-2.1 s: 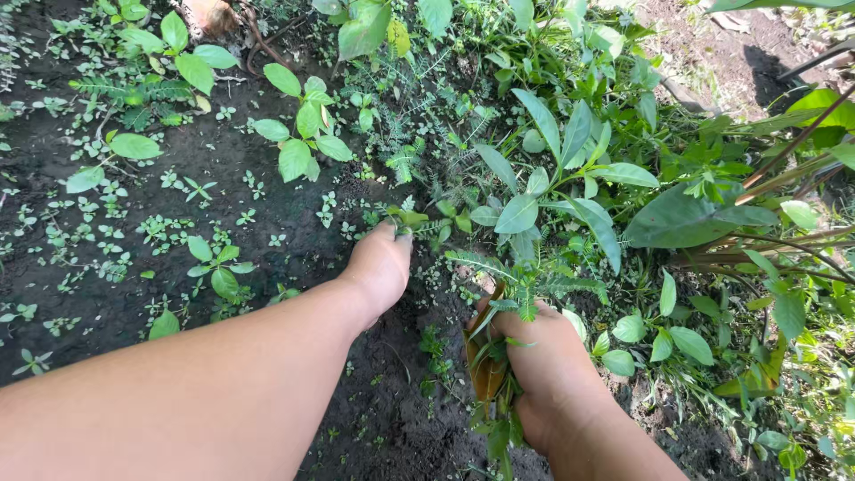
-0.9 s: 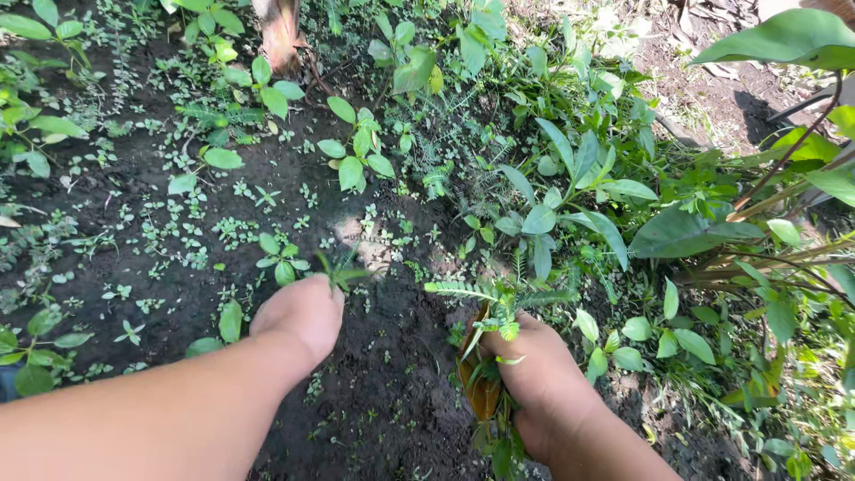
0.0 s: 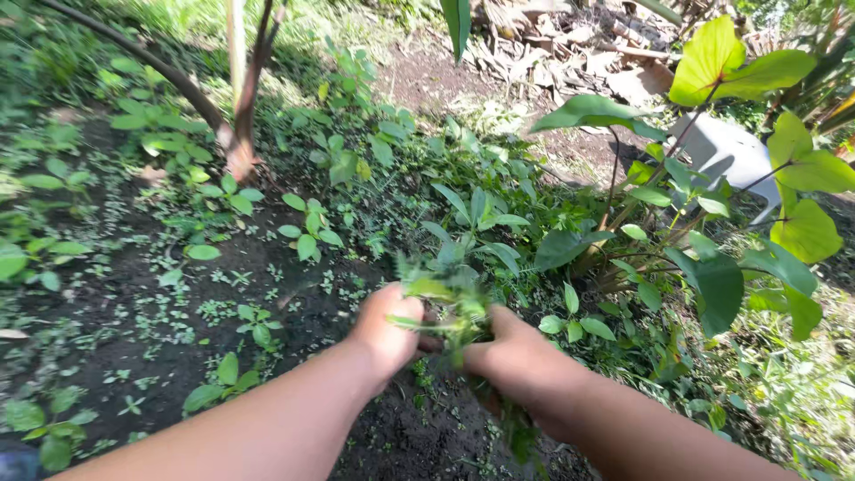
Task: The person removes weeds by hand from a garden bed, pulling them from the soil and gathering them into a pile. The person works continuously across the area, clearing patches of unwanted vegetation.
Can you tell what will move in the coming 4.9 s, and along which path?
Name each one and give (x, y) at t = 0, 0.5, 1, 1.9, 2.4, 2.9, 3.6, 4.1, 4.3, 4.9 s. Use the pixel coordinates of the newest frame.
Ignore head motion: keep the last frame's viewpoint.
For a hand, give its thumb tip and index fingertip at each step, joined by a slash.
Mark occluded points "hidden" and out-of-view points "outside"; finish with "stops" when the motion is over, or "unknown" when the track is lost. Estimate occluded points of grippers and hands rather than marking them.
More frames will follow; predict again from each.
weed bunch with a brown leaf: (484, 354) (489, 344) (527, 305) hidden hidden hidden hidden hidden hidden hidden
bunch of leafy and feathery weeds: (427, 290) (458, 287) (505, 257) (418, 223) (459, 219) (443, 212) (428, 278) (417, 264) (426, 259) (389, 256)
tall weed with long leaves: (470, 230) (470, 230) (470, 230) (524, 239) (520, 282) (515, 332) (529, 340) (491, 336) stops
left hand: (424, 304)/(444, 305) (509, 314)/(491, 326) (518, 295)/(522, 314) (431, 237)/(422, 253) (449, 236)/(439, 217) (429, 207)/(418, 210) (412, 274)/(396, 264) (411, 262)/(400, 266) (410, 262)/(403, 268) (358, 250)/(357, 241)
right hand: (455, 359)/(462, 341) (484, 352)/(460, 343) (530, 328)/(511, 330) (485, 284)/(480, 280) (476, 304)/(479, 303) (501, 263)/(504, 275) (512, 277)/(509, 266) (477, 299)/(483, 297) (473, 288)/(473, 289) (456, 277)/(460, 285)

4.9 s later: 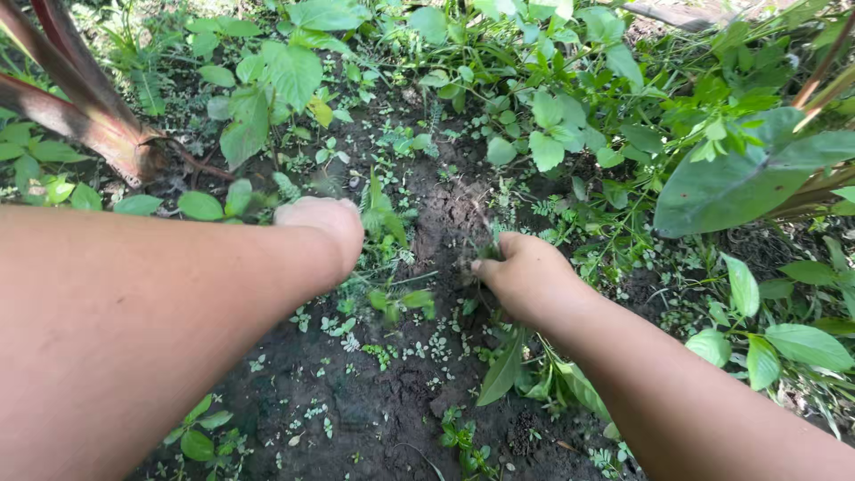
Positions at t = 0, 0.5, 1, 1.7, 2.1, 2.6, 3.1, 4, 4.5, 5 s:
bunch of leafy and feathery weeds: (381, 240) (470, 306) (466, 240) (419, 221) (402, 198) (417, 215) (479, 234) (411, 246) (459, 271) (488, 296)
tall weed with long leaves: (528, 347) (541, 332) (536, 338) (505, 351) (507, 342) (505, 347) (543, 348) (394, 312) (427, 342) (464, 376)
left hand: (333, 242)/(334, 227) (446, 323)/(434, 309) (452, 236)/(441, 216) (390, 206)/(388, 187) (376, 194)/(370, 192) (380, 209)/(379, 191) (453, 253)/(441, 243) (418, 196)/(397, 189) (472, 231)/(462, 216) (514, 250)/(497, 235)
right hand: (474, 269)/(483, 276) (473, 251)/(480, 247) (499, 231)/(491, 242) (451, 268)/(454, 266) (447, 270)/(450, 277) (455, 273)/(456, 277) (509, 272)/(518, 266) (582, 285)/(594, 264) (585, 299)/(576, 277) (593, 264)/(586, 254)

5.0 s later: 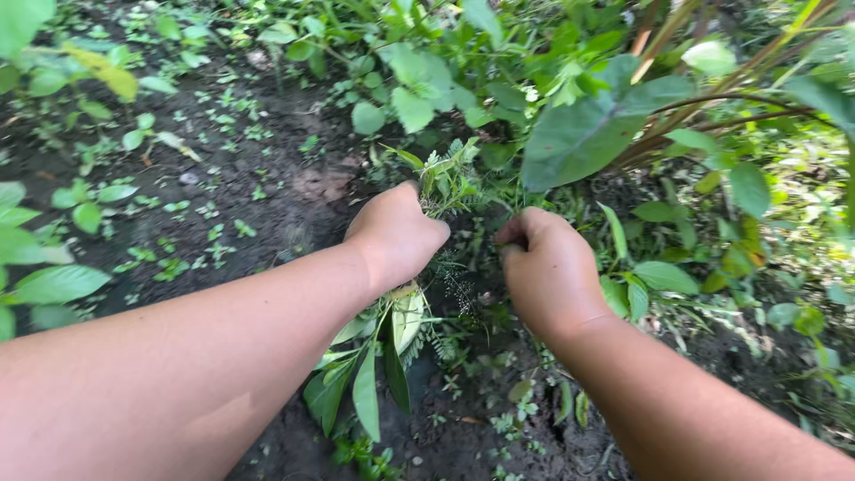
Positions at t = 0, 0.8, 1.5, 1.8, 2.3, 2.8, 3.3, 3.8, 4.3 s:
bunch of leafy and feathery weeds: (407, 274) (441, 260) (449, 267) (443, 260) (452, 263) (449, 261) (450, 260) (446, 260) (439, 259)
tall weed with long leaves: (371, 354) (428, 345) (435, 342) (431, 339) (441, 344) (437, 340) (440, 343) (434, 345) (429, 342)
left hand: (437, 228)/(424, 212) (461, 202)/(432, 183) (457, 211)/(433, 198) (451, 206)/(428, 194) (467, 209)/(443, 195) (457, 211)/(438, 195) (463, 211)/(445, 193) (460, 209)/(442, 191) (452, 208)/(437, 192)
right hand: (513, 249)/(508, 239) (600, 304)/(631, 277) (635, 255)/(644, 259) (636, 253)/(639, 258) (590, 240)/(610, 229) (584, 254)/(581, 238) (600, 245)/(591, 234) (594, 236)/(594, 248) (620, 231)/(615, 240)

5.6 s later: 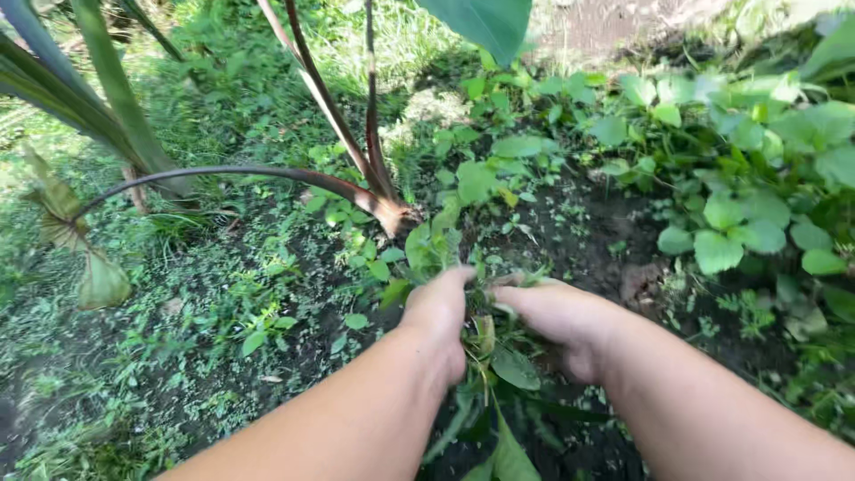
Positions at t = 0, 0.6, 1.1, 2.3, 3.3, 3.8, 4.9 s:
bunch of leafy and feathery weeds: (481, 327) (441, 283) (427, 103) hidden hidden hidden hidden
tall weed with long leaves: (505, 414) (444, 358) hidden hidden hidden hidden hidden
left hand: (467, 272)/(475, 287) (349, 248)/(356, 255) (342, 226)/(353, 232) (338, 205)/(333, 217) (303, 210)/(307, 221) (348, 272)/(344, 278) (150, 303)/(153, 310)
right hand: (489, 298)/(479, 308) (424, 267)/(430, 278) (428, 220)/(418, 224) (366, 217)/(367, 221) (363, 255)/(366, 262) (346, 279)/(352, 287) (197, 266)/(201, 273)

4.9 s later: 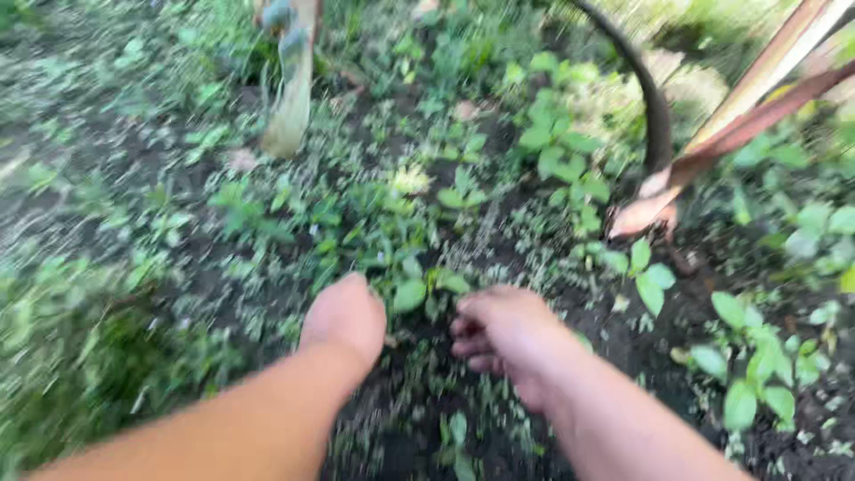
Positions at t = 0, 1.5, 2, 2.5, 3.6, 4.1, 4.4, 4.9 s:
bunch of thin-stemmed weeds: (361, 240) (342, 241) (387, 213) (329, 203) (268, 234) (243, 230) (295, 233) (315, 225)
left hand: (369, 294)/(362, 298) (347, 243)/(343, 250) (390, 230)/(384, 232) (338, 209)/(337, 219) (271, 242)/(267, 243) (239, 229)/(240, 229) (291, 259)/(281, 255) (312, 248)/(309, 242)
right hand: (463, 304)/(459, 310) (441, 248)/(435, 254) (429, 242)/(427, 248) (392, 247)/(389, 253) (346, 253)/(345, 258) (354, 254)/(353, 260) (351, 253)/(351, 259) (387, 255)/(387, 261)

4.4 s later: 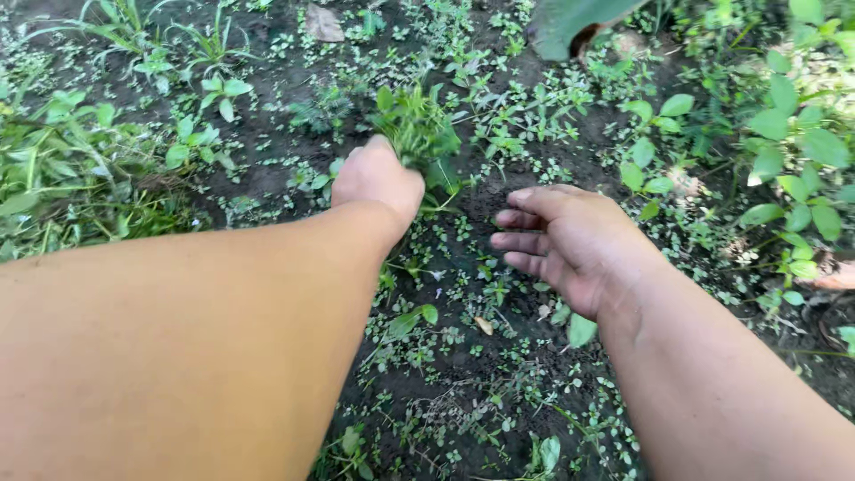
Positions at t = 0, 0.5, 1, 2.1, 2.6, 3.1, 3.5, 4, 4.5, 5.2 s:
bunch of thin-stemmed weeds: (412, 134) (439, 128) (566, 156) (516, 148) (441, 118) (252, 189) (311, 131) (251, 193) (311, 227) (292, 206)
small weed with roots: hidden hidden hidden (587, 222) (576, 222) (469, 215) (448, 219) (365, 273) (414, 219) hidden
left hand: (401, 171)/(385, 159) (431, 161)/(425, 151) (552, 195)/(534, 183) (504, 187)/(490, 176) (436, 142)/(423, 144) (268, 210)/(241, 206) (327, 152)/(304, 151) (253, 200)/(226, 197) (328, 237)/(286, 220) (299, 190)/(288, 190)
right hand: (521, 196)/(512, 201) (565, 209)/(556, 215) (637, 245)/(647, 227) (576, 235)/(589, 254) (565, 202)/(563, 211) (463, 188)/(463, 189) (448, 239)/(444, 221) (363, 298)/(354, 249) (390, 244)/(397, 245) (336, 448)/(272, 410)

